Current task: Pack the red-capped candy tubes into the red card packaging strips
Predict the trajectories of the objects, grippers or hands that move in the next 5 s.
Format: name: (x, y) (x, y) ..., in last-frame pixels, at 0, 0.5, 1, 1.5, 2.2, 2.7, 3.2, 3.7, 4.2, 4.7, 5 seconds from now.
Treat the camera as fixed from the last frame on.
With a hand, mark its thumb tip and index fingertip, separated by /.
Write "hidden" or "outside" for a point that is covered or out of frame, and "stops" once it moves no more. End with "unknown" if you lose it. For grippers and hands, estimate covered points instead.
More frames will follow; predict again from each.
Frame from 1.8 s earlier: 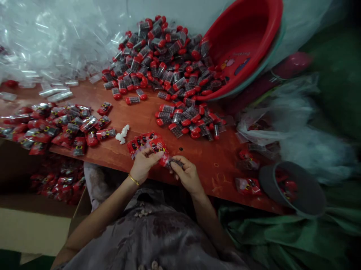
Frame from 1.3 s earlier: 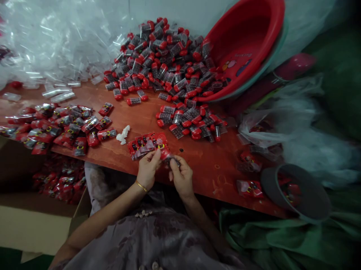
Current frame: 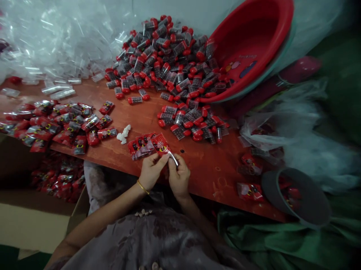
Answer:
red printed packaging sleeve: (163, 149) (156, 150) (87, 132) hidden hidden hidden hidden hidden hidden hidden hidden
red-capped candy tube: (172, 157) (166, 158) (98, 133) hidden hidden hidden hidden hidden hidden hidden hidden
red-capped candy tube: (135, 100) (135, 100) (135, 100) (135, 100) (135, 100) (135, 100) (138, 102) (161, 124) stops
left hand: (170, 155)/(169, 159) (165, 149)/(165, 154) (94, 131)/(105, 134) (111, 125)/(110, 121) (61, 148)/(64, 143) (118, 126)/(116, 124) (141, 106)/(142, 99) (147, 121)/(146, 117) (117, 134)/(116, 131) (155, 140)/(156, 137) (145, 138)/(147, 136)
right hand: (170, 159)/(168, 157) (165, 162)/(165, 161) stops

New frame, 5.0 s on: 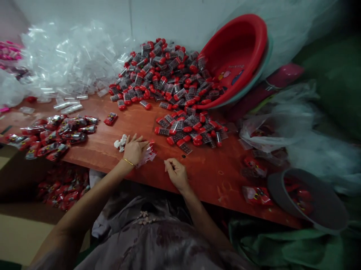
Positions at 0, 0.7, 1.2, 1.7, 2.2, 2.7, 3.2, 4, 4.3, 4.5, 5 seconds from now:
red printed packaging sleeve: (149, 149) (153, 152) (155, 152) (151, 152) (159, 160) (159, 155) (152, 152) (73, 148) stops
red-capped candy tube: (185, 147) (185, 147) (185, 147) (182, 156) (172, 169) (172, 165) (163, 161) (77, 147) stops
red-capped candy tube: hidden hidden hidden hidden hidden hidden (174, 139) (175, 151) (174, 160) stops
left hand: (147, 145)/(149, 143) (158, 151)/(157, 151) (156, 147)/(154, 151) (153, 147)/(153, 150) (159, 154)/(158, 155) (166, 160)/(163, 157) (163, 156)/(161, 157) (103, 138)/(108, 139) (147, 151)/(148, 149) (147, 151)/(149, 148) (156, 154)/(153, 148)
right hand: (166, 161)/(165, 166) (160, 152)/(162, 162) (182, 149)/(189, 142) (182, 159)/(182, 156) (173, 171)/(171, 169) (172, 165)/(170, 164) (167, 164)/(167, 162) (171, 155)/(173, 146) (172, 162)/(176, 154) (173, 161)/(175, 154) (161, 152)/(157, 158)

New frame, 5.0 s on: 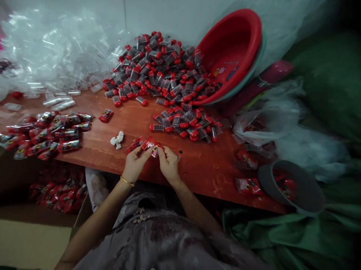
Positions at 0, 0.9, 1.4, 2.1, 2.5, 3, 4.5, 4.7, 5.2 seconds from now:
red printed packaging sleeve: (152, 147) (150, 149) (156, 153) (151, 152) (151, 146) (152, 151) (68, 142) stops
red-capped candy tube: (174, 156) (173, 158) (168, 168) (161, 163) (159, 158) (158, 161) (73, 141) stops
red-capped candy tube: (157, 127) (157, 127) (157, 127) (157, 127) (157, 127) (157, 127) (164, 144) (171, 152) (172, 152)
left hand: (154, 150)/(151, 144) (150, 147)/(146, 151) (155, 151)/(152, 155) (162, 156)/(158, 156) (157, 153)/(160, 159) (159, 154)/(160, 160) (113, 137)/(114, 134) (144, 148)/(144, 143) (146, 147)/(144, 142)
right hand: (159, 148)/(155, 154) (171, 161)/(175, 154) (176, 166)/(169, 166) (168, 161)/(162, 159) (165, 157)/(164, 157) (166, 159)/(164, 160) (163, 149)/(161, 141) (169, 156)/(170, 147) (170, 156)/(171, 148)

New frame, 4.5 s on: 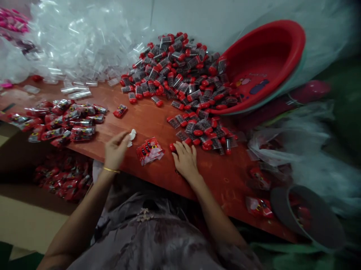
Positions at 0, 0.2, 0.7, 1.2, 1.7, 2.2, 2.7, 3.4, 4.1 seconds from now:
red-capped candy tube: (176, 149) (182, 157) (184, 158) (184, 161) (191, 158) (187, 157) (186, 159) (180, 172) (182, 168)
red printed packaging sleeve: hidden (156, 147) (157, 149) (158, 147) (166, 145) (164, 148) (164, 148) (172, 156) (172, 154)
left hand: (128, 134)/(129, 131) (155, 149)/(155, 144) (157, 149)/(155, 143) (157, 144)/(157, 143) (169, 146)/(166, 142) (170, 146)/(163, 148) (168, 145)/(162, 149) (176, 153)/(172, 155) (180, 164)/(173, 162)
right hand: (174, 153)/(173, 144) (179, 162)/(181, 152) (180, 161)/(183, 153) (182, 162)/(182, 156) (172, 149)/(169, 156) (180, 157)/(180, 150) (188, 163)/(186, 158) (187, 167)/(179, 171) (189, 165)/(180, 167)

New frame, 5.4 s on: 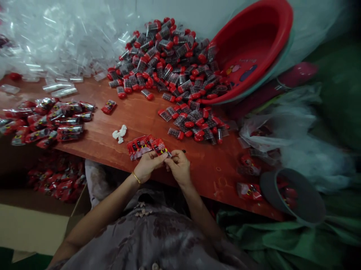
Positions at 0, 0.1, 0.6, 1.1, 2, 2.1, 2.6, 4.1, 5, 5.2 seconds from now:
red-capped candy tube: (176, 133) (176, 133) (178, 147) (181, 150) (182, 150) (183, 150) (185, 150) (191, 160) (181, 174) (180, 173)
red printed packaging sleeve: hidden hidden hidden hidden (153, 143) (154, 142) (162, 146) (160, 151) (168, 159) (168, 160)
left hand: (170, 155)/(166, 159) (167, 153)/(163, 157) (84, 121)/(91, 124) (127, 130)/(126, 125) (153, 141)/(155, 138) (155, 140)/(157, 136) (163, 147)/(161, 146) (160, 147)/(157, 152) (168, 153)/(167, 155) (170, 155)/(168, 155)
right hand: (164, 158)/(169, 158) (161, 156)/(167, 155) (180, 150)/(177, 143) (181, 155)/(181, 146) (183, 155)/(185, 147) (181, 153)/(183, 145) (168, 148)/(164, 154) (189, 162)/(187, 157) (181, 177)/(176, 176) (180, 177)/(177, 177)

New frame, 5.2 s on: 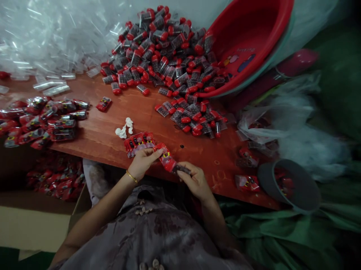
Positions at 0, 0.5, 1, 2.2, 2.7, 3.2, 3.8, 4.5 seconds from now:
red-capped candy tube: (178, 168) (174, 161) (167, 158) (163, 157) (162, 157) (150, 151) (90, 126) (90, 126)
red printed packaging sleeve: (165, 155) (162, 151) (158, 146) (154, 145) (156, 151) (146, 144) (84, 128) (84, 128)
left hand: (167, 150)/(166, 151) (171, 157)/(167, 155) (165, 150)/(167, 156) (164, 150)/(165, 153) (167, 156)/(168, 156) (154, 154)/(154, 157) (105, 133)/(108, 133) (128, 133)/(122, 131)
right hand: (178, 172)/(175, 172) (174, 163)/(171, 164) (168, 161)/(164, 163) (163, 163)/(159, 163) (159, 163)/(166, 164) (142, 161)/(153, 157) (171, 143)/(169, 133) (176, 150)/(175, 142)

